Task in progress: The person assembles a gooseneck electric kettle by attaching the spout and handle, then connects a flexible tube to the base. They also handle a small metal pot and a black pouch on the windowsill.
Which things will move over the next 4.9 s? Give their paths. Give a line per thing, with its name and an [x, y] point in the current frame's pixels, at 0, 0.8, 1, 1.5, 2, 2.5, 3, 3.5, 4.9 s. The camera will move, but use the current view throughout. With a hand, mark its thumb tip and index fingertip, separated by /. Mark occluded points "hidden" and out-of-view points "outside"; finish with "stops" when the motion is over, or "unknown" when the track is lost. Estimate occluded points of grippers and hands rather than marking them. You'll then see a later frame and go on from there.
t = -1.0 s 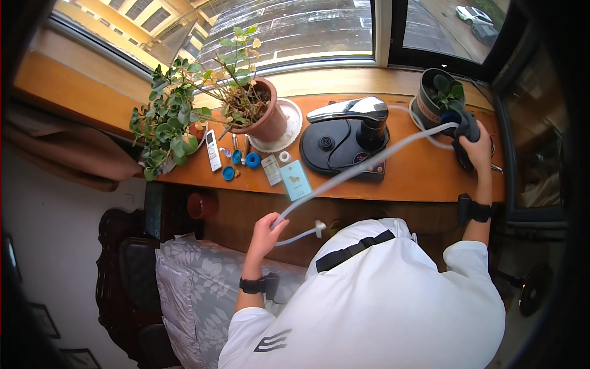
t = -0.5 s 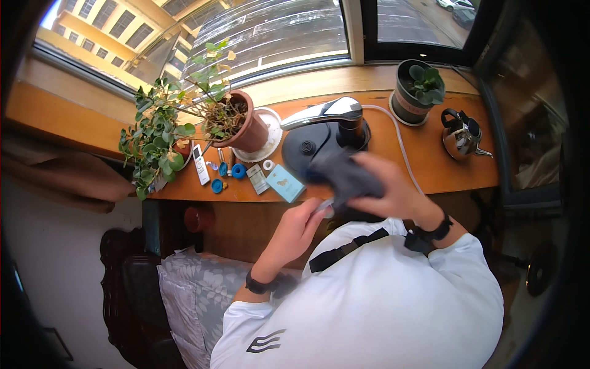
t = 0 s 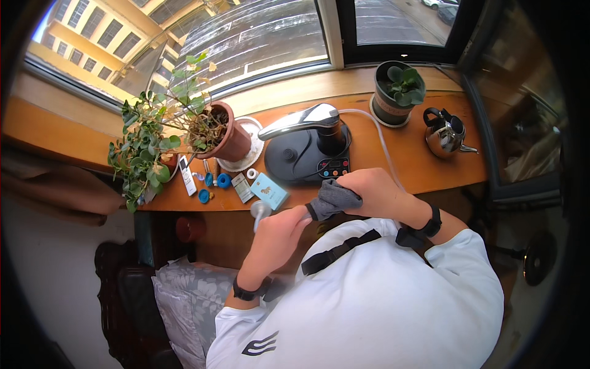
translucent flexible tube: [385, 152] [358, 195] [365, 186] [355, 155] [392, 149] [339, 175] [346, 161] [338, 174] [345, 197]
dark gray cloth pouch: [333, 199] [387, 180] [396, 170] [395, 150] [332, 175] [373, 169] [406, 153] [411, 153] [391, 154]
left hand: [306, 222]/[305, 215] [316, 220]/[315, 217] [314, 207]/[312, 204] [290, 185]/[291, 182] [320, 184]/[319, 178] [282, 181]/[284, 177] [196, 180]/[201, 179] [136, 219]/[145, 217] [244, 233]/[244, 231]
right hand: [343, 206]/[340, 193] [395, 181]/[394, 171] [405, 174]/[406, 163] [397, 163]/[403, 137] [334, 193]/[334, 153] [380, 176]/[379, 162] [416, 157]/[417, 148] [421, 157]/[423, 147] [394, 163]/[410, 169]

